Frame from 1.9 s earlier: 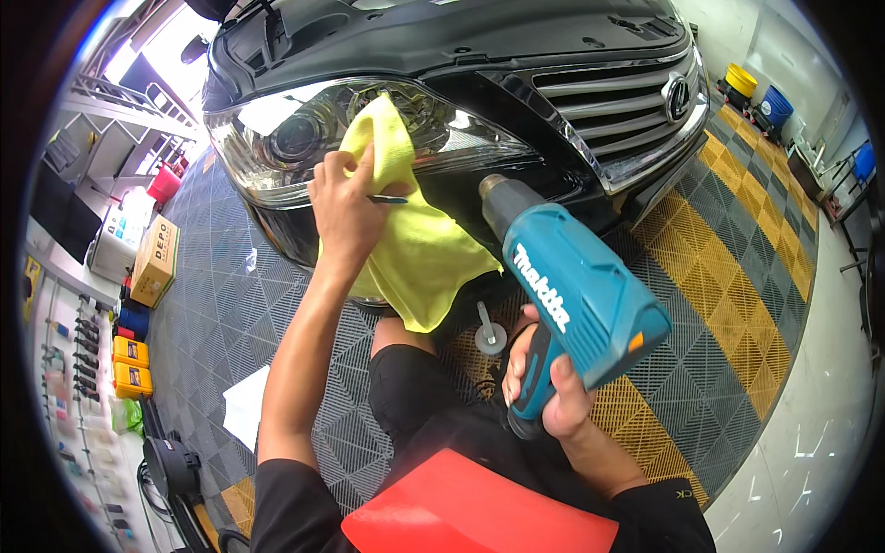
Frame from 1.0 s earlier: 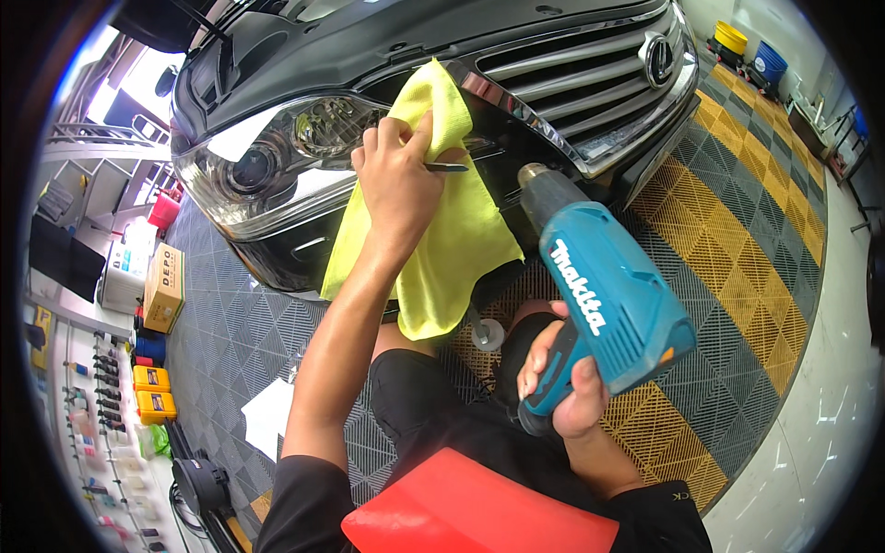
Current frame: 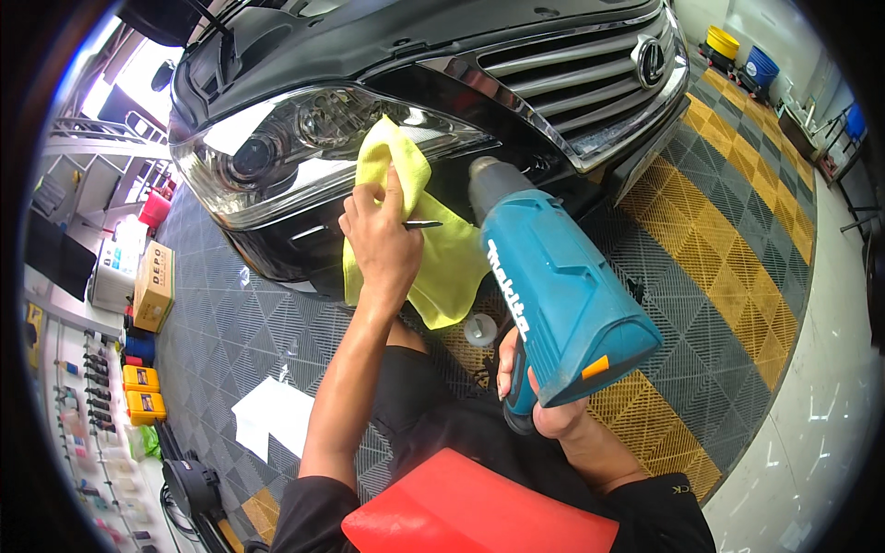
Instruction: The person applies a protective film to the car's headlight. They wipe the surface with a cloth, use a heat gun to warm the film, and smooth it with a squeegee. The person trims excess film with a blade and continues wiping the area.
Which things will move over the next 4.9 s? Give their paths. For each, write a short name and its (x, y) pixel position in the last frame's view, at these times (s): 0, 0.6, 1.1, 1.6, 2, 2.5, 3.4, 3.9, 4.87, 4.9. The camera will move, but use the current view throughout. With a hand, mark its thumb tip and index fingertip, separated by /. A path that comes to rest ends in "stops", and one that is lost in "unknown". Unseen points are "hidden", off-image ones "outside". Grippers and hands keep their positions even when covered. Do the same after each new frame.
yellow microfiber cloth: (426, 238) (459, 238) (432, 257) (390, 273) (390, 250) (424, 243) (444, 238) (435, 264) (414, 239) (418, 240)
teal Makita heat gun: (556, 288) (709, 296) (691, 298) (557, 285) (565, 288) (688, 280) (710, 316) (607, 270) (660, 287) (680, 291)
slim craft knife: (418, 224) (496, 206) (421, 265) (370, 272) (406, 238) (480, 205) (476, 202) (435, 259) (478, 203) (486, 200)
left hand: (400, 220)/(393, 166) (477, 195)/(488, 141) (402, 260)/(401, 215) (354, 270)/(344, 225) (382, 237)/(376, 182) (455, 193)/(467, 141) (445, 196)/(449, 137) (407, 260)/(391, 207) (451, 201)/(456, 141) (458, 197)/(463, 139)
right hand: (525, 374)/(517, 326) (691, 349)/(669, 300) (678, 359)/(649, 308) (543, 365)/(525, 311) (554, 366)/(529, 311) (672, 350)/(637, 286) (699, 376)/(665, 321) (590, 335)/(546, 284) (645, 355)/(608, 298) (661, 356)/(627, 301)

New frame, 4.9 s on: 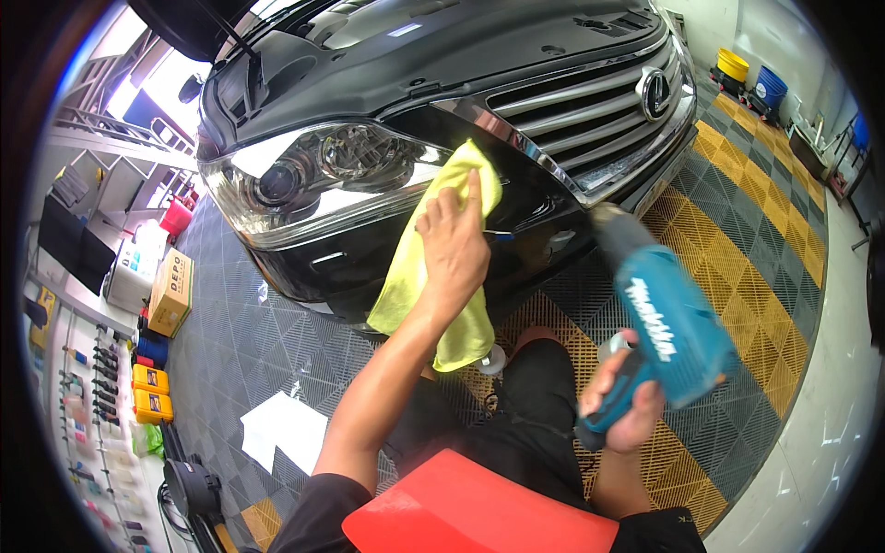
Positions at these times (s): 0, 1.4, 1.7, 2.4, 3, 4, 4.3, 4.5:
yellow microfiber cloth: (429, 270) (401, 411) (393, 397) (393, 397) (393, 397) (393, 397) (393, 397) (407, 401)
teal Makita heat gun: (666, 318) (653, 407) stops
red squeegee card: (477, 512) (477, 512) (438, 488) (427, 331) (409, 350) (412, 366) (463, 365) (488, 372)
slim craft knife: (494, 234) hidden (286, 330) (303, 289) (356, 325) (357, 343) (376, 381) hidden
left hand: (468, 230)/(473, 175) (380, 393)/(372, 382) (305, 322)/(316, 308) (318, 282)/(327, 269) (383, 324)/(380, 311) (382, 342)/(382, 332) (378, 386)/(376, 387) (387, 410)/(378, 399)
right hand: (653, 382)/(624, 329) (535, 388)/(555, 346) (470, 498)/(454, 483) (436, 325)/(441, 308) (402, 342)/(407, 325) (414, 359)/(411, 335) (459, 357)/(453, 344) (480, 368)/(475, 359)

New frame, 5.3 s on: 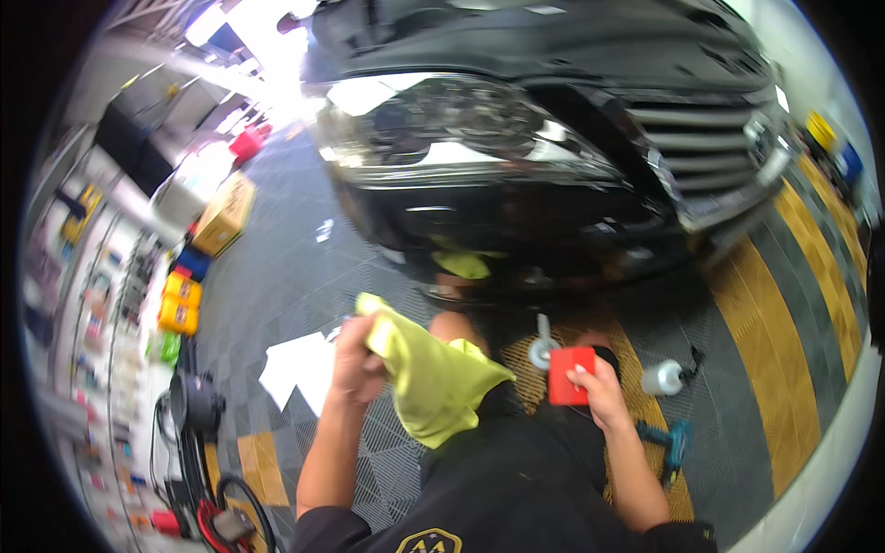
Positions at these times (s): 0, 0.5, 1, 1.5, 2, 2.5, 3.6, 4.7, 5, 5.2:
yellow microfiber cloth: (433, 373) (613, 270) (627, 254) (656, 221) (657, 199) (634, 198) (620, 245) (611, 254) (597, 275) (603, 286)
red squeegee card: (571, 376) (580, 376) (585, 369) (590, 372) (595, 381) (598, 383) (589, 525) (581, 504) (597, 478) (603, 470)
slim craft knife: hidden hidden hidden hidden (611, 232) (623, 245) (621, 232) (626, 245) (627, 248) (619, 282)
left hand: (369, 314)/(385, 322) (557, 195)/(549, 152) (519, 224)/(500, 229) (520, 248)/(517, 247) (601, 219)/(584, 197) (598, 233)/(608, 195) (607, 216)/(611, 184) (598, 225)/(606, 175) (596, 234)/(616, 188) (596, 264)/(627, 225)
right hand: (571, 372)/(565, 364) (595, 370)/(591, 358) (608, 354)/(601, 343) (616, 353)/(608, 342) (623, 359)/(618, 349) (622, 360)/(616, 350) (671, 471)/(699, 448) (638, 448)/(652, 407) (635, 438)/(647, 403) (637, 437)/(651, 400)

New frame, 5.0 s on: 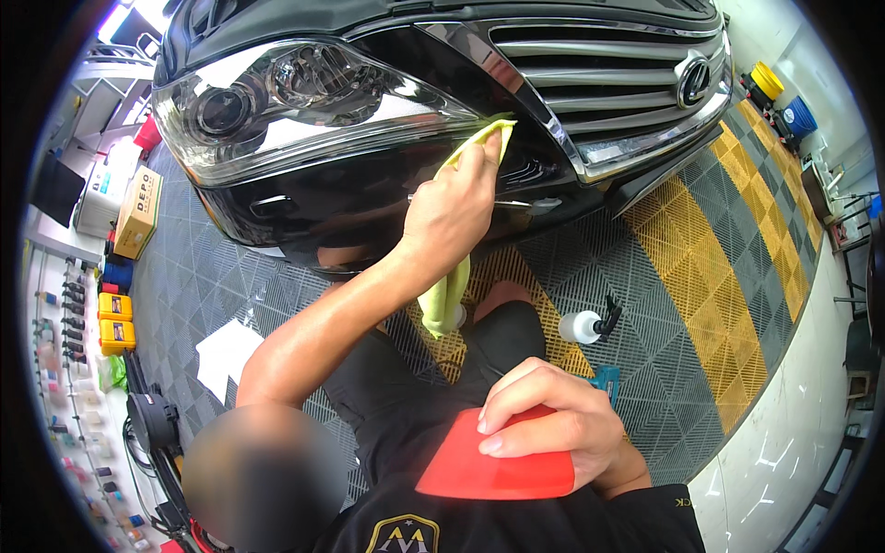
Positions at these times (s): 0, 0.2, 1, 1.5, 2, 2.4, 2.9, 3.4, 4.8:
yellow microfiber cloth: (449, 256) (455, 271) (388, 222) (392, 237) (375, 349) (346, 402) (362, 403) (363, 406) (352, 397)
teal Makita heat gun: (606, 382) (606, 382) (606, 382) (606, 382) (606, 382) (606, 382) (604, 389) (655, 406) (572, 234)
red squeegee card: (495, 459) (500, 451) (475, 517) (478, 525) (430, 457) outside (467, 518) stops
slim craft knife: (509, 205) (498, 246) hidden hidden (244, 384) (301, 378) (354, 371) (363, 374) (355, 371)
left hand: (470, 190)/(491, 134) (471, 225)/(504, 179) (448, 151)/(451, 105) (477, 186)/(502, 138) (256, 352)/(258, 326) (247, 349)/(258, 339) (366, 382)/(347, 369) (371, 383)/(355, 372) (364, 375)/(356, 376)
right hand: (489, 463)/(484, 443) (490, 463)/(488, 441) (477, 540)/outside outside (454, 474)/(452, 465) outside (586, 368)/(592, 394) (645, 406)/(639, 401) (569, 357)/(546, 244)

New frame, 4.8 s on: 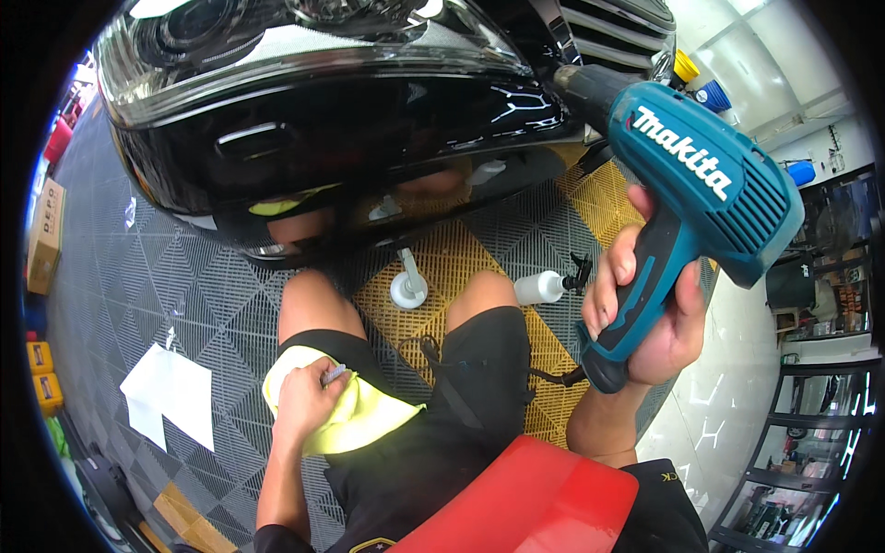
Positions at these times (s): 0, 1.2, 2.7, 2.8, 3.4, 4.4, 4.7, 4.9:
yellow microfiber cloth: (348, 408) (348, 408) (348, 408) (348, 408) (348, 408) (342, 413) (454, 311) (490, 262)
teal Makita heat gun: (684, 173) (681, 188) (684, 208) (680, 206) (696, 300) (571, 373) stops
slim craft knife: (332, 375) (335, 365) (332, 362) (331, 361) (317, 366) (328, 318) (336, 291) (326, 318)
left hand: (346, 377)/(333, 380) (349, 370)/(336, 371) (347, 366)/(334, 368) (346, 367)/(333, 369) (336, 373)/(320, 375) (408, 429)/(413, 414) (367, 287)/(390, 273) (356, 314)/(370, 300)
right hand: (706, 265)/(638, 184) (702, 293)/(625, 204) (682, 295)/(606, 211) (680, 285)/(614, 205) (673, 316)/(673, 296) (450, 475)/(417, 447) (575, 254)/(565, 238) (552, 190)/(533, 191)

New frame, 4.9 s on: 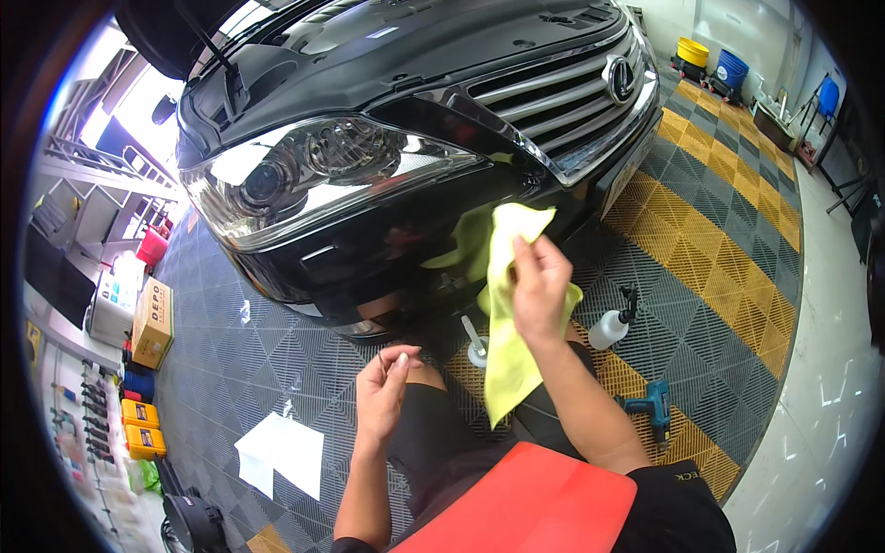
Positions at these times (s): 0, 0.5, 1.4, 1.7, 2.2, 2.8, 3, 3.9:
yellow microfiber cloth: (514, 311) (493, 255) (512, 240) (504, 242) (519, 237) (507, 250) (496, 247) (498, 243)
slim craft knife: (382, 362) (375, 394) (425, 411) (434, 412) (440, 419) (440, 420) (442, 419) (446, 425)
left hand: (401, 358)/(413, 350) (399, 389)/(406, 379) (438, 413)/(442, 401) (446, 414)/(450, 402) (451, 421)/(455, 407) (454, 424)/(457, 409) stops
right hand: (516, 242)/(502, 247) (430, 213)/(438, 179) (454, 207)/(458, 172) (490, 202)/(501, 172) (476, 197)/(483, 165) (449, 211)/(455, 173) (473, 201)/(491, 169) (433, 217)/(437, 175)

